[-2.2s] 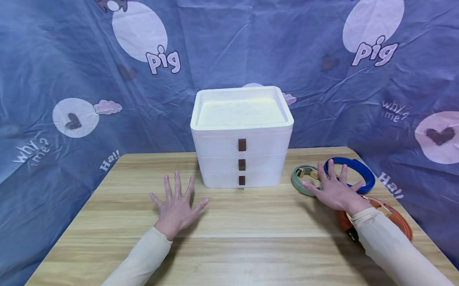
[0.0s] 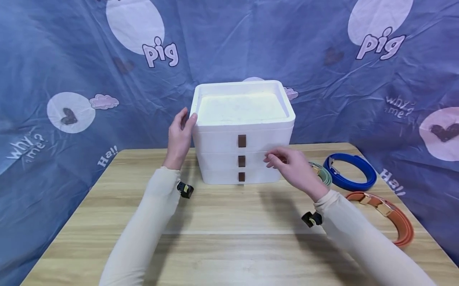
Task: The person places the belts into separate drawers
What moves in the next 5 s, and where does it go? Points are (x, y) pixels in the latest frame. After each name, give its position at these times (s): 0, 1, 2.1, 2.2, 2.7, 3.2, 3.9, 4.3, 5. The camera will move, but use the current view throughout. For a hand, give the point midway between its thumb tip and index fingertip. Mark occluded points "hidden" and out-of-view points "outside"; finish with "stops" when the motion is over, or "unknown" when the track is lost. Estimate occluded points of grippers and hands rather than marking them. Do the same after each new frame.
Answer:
left hand: (192, 109) (199, 105) stops
right hand: (272, 157) (256, 149) (246, 148) (245, 147) (243, 146) (244, 147) (244, 150) (244, 153) (245, 155)

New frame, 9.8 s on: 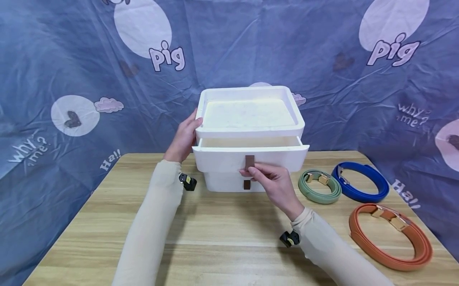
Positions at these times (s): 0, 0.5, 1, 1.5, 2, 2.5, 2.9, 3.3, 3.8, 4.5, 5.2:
right hand: (251, 170) (251, 170) (251, 171) (251, 171) (252, 172) (252, 174) (252, 176) (252, 177) (252, 178) (252, 181) (254, 183)

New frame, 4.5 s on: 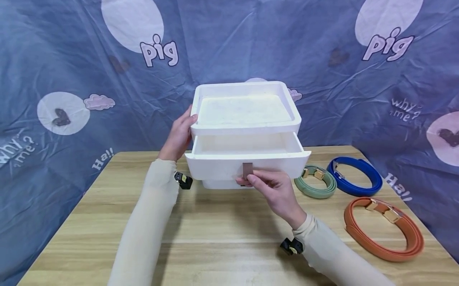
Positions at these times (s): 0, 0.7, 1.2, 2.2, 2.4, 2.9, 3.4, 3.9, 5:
right hand: (250, 179) (251, 181) (251, 182) (251, 185) (252, 185) (252, 187) (252, 188) (252, 188) (254, 193)

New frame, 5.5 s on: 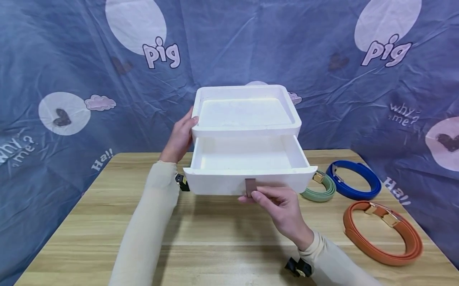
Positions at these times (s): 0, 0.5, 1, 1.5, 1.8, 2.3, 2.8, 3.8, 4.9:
coiled orange belt: (383, 233) (383, 233) (383, 233) (383, 233) (383, 233) (383, 233) (379, 228) (377, 226) (371, 188)
right hand: (255, 195) (255, 197) (265, 205) (309, 205) (332, 205) (356, 222) (370, 255) (381, 255) (383, 211)

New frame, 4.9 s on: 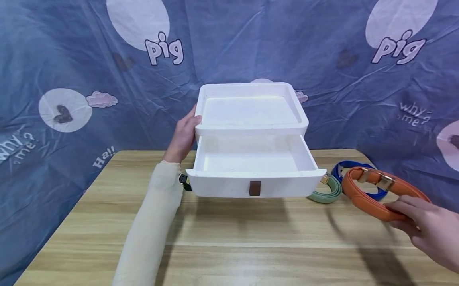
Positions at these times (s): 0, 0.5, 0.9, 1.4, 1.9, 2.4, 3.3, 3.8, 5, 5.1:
coiled orange belt: (386, 195) (386, 172) (388, 156) (366, 145) (341, 144) (326, 151) (306, 160) (297, 160) (275, 153) (274, 153)
right hand: (392, 215) (408, 196) (413, 180) (395, 166) (366, 167) (348, 169) (321, 173) (312, 171) (289, 162) (287, 162)

